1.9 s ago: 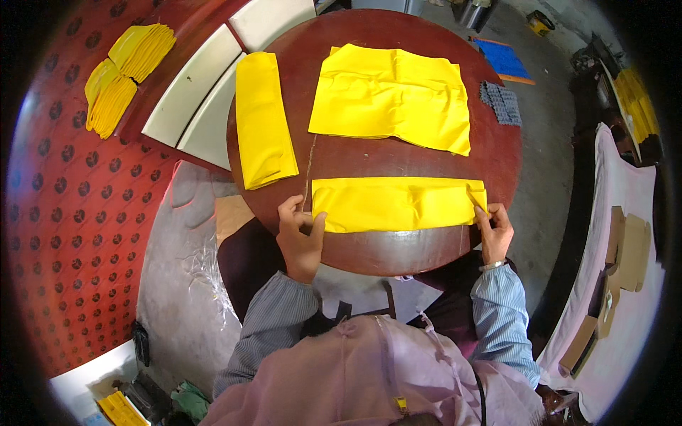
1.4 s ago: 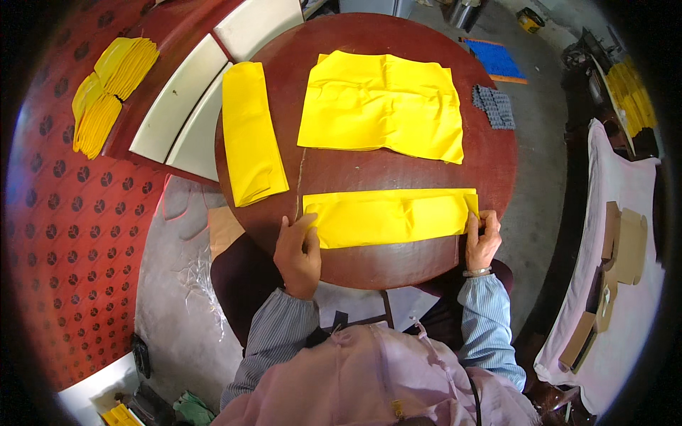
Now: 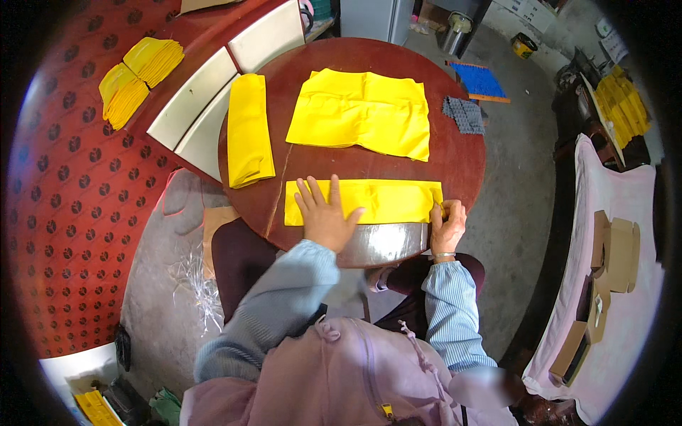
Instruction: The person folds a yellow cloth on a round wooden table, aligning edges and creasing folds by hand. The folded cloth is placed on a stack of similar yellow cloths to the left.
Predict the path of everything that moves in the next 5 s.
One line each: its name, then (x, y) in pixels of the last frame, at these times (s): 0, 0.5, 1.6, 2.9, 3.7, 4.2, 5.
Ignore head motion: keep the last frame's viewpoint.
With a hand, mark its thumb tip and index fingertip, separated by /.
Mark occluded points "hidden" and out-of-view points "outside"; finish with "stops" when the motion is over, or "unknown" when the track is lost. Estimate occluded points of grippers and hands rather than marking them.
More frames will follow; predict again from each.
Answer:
left hand: (356, 210)/(331, 178) (364, 211)/(334, 175) (310, 213)/(300, 184) (320, 230)/(320, 219) (304, 226)/(303, 210) (326, 223)/(342, 207) (320, 235)/(326, 224)
right hand: (436, 207)/(442, 207) (378, 217)/(382, 191) (417, 203)/(426, 176) (365, 231)/(357, 218) (397, 222)/(401, 211) (432, 220)/(438, 212) (414, 234)/(415, 223)

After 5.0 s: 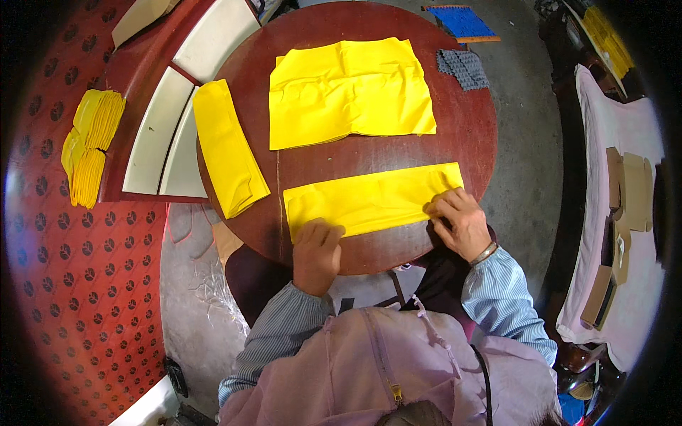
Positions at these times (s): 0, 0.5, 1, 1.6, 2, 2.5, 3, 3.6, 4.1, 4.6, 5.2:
left hand: (335, 242)/(339, 231) (313, 236)/(308, 224) (324, 228)/(332, 210) (341, 246)/(341, 234) (329, 241)/(328, 234) (325, 233)/(322, 224) (344, 228)/(345, 216) (354, 225)/(348, 220) (373, 223)/(395, 211) (380, 222)/(391, 212) (386, 224)/(389, 214)
right hand: (435, 220)/(434, 209) (456, 200)/(457, 192) (448, 196)/(442, 190) (390, 243)/(379, 223) (411, 229)/(403, 219) (374, 226)/(369, 214) (358, 231)/(353, 220) (446, 201)/(451, 189) (457, 194)/(459, 188) (439, 213)/(440, 203) (448, 208)/(447, 201)

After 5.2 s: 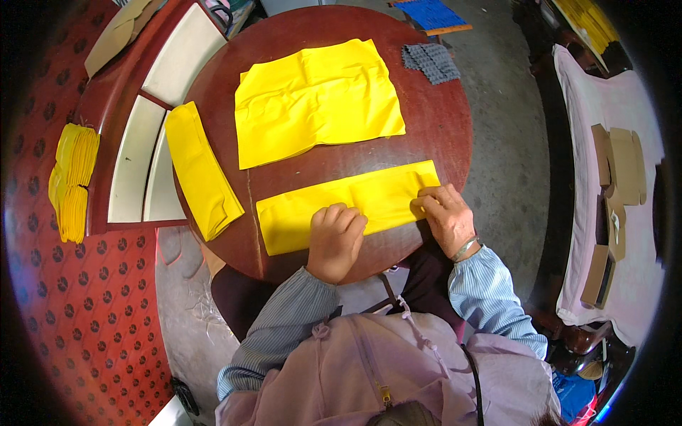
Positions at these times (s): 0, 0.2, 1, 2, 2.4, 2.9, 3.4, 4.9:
left hand: (363, 231)/(365, 222) (341, 236)/(339, 230) (302, 230)/(283, 209) (301, 224)/(305, 192) (313, 222)/(287, 195) (329, 215)/(292, 185) (326, 208)/(278, 183) (323, 216)/(272, 185)
right hand: (426, 209)/(424, 202) (433, 211)/(433, 203) (434, 198)/(439, 191) (408, 179)/(401, 159) (394, 187)/(403, 155) (380, 192)/(395, 154) (384, 187)/(402, 150) (384, 191)/(406, 151)

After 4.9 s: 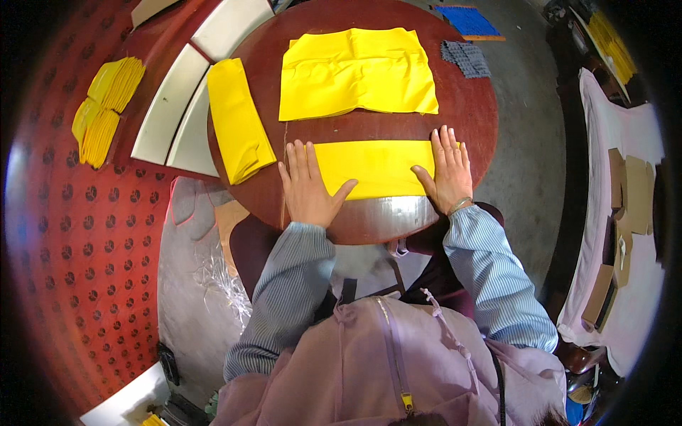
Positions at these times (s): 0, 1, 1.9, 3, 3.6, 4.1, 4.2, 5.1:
folded yellow cloth: (375, 169) (368, 216) (351, 242) (247, 122) (247, 121) (246, 121) (245, 121) (310, 144)
right hand: (412, 166)/(436, 132) (418, 231)/(435, 216) (433, 279)/(425, 264) (264, 165)/(261, 161) (262, 162)/(260, 159) (260, 164)/(258, 161) (262, 163)/(260, 164) (409, 146)/(403, 152)

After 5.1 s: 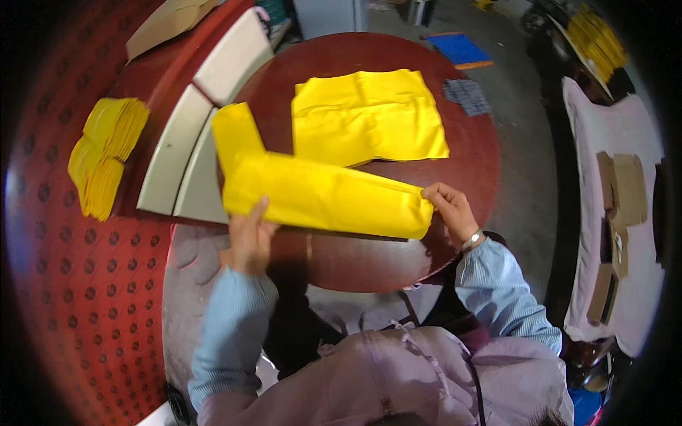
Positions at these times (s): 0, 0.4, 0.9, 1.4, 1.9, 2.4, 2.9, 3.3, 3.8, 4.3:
folded yellow cloth: (330, 197) (392, 216) (387, 217) (388, 220) (389, 221) (390, 223) (390, 220) (389, 221) (384, 221) (385, 225)
left hand: (272, 207)/(267, 190) (318, 263)/(304, 241) (390, 245)/(388, 205) (393, 246)/(387, 207) (393, 245)/(390, 208) (393, 241)/(393, 204) (404, 245)/(426, 229) (408, 247)/(422, 231) (401, 241)/(397, 209) (351, 256)/(316, 224)
right hand: (424, 193)/(418, 198) (455, 192)/(456, 172) (445, 215)/(446, 186) (458, 213)/(465, 217) (461, 217)/(468, 219) (461, 223)/(468, 209) (466, 220)/(474, 206) (402, 227)/(413, 191) (422, 219)/(435, 183) (425, 223)/(438, 184)

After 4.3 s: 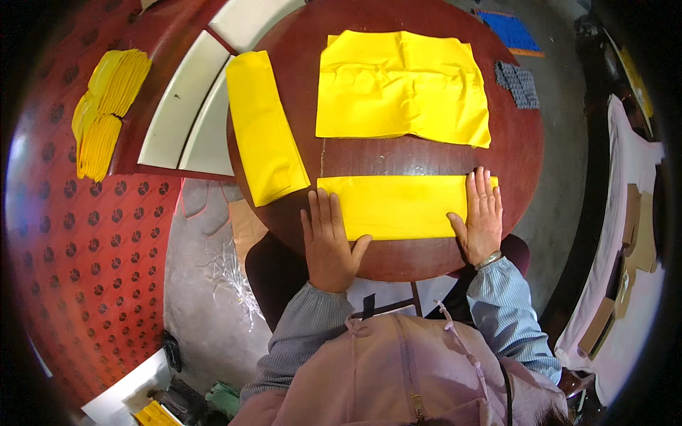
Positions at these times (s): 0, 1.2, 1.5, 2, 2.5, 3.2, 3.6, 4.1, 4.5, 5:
folded yellow cloth: (407, 208) (402, 224) (380, 250) (350, 275) (235, 106) (271, 127) (269, 126) (280, 131) (281, 133) (272, 127)
left hand: (364, 235)/(332, 195) (345, 240)/(328, 202) (334, 259)/(314, 245) (331, 283)/(326, 257) (206, 86)/(216, 75) (246, 101)/(247, 96) (258, 89)/(247, 69) (284, 85)/(265, 64) (286, 86)/(272, 67) (310, 189)/(308, 146)
right hand: (450, 212)/(473, 173) (465, 232)/(468, 202) (448, 269)/(455, 256) (433, 308)/(425, 296) (278, 159)/(280, 160) (300, 171)/(296, 167) (295, 171)/(291, 167) (320, 193)/(309, 199) (239, 82)/(240, 78) (250, 86)/(245, 75)

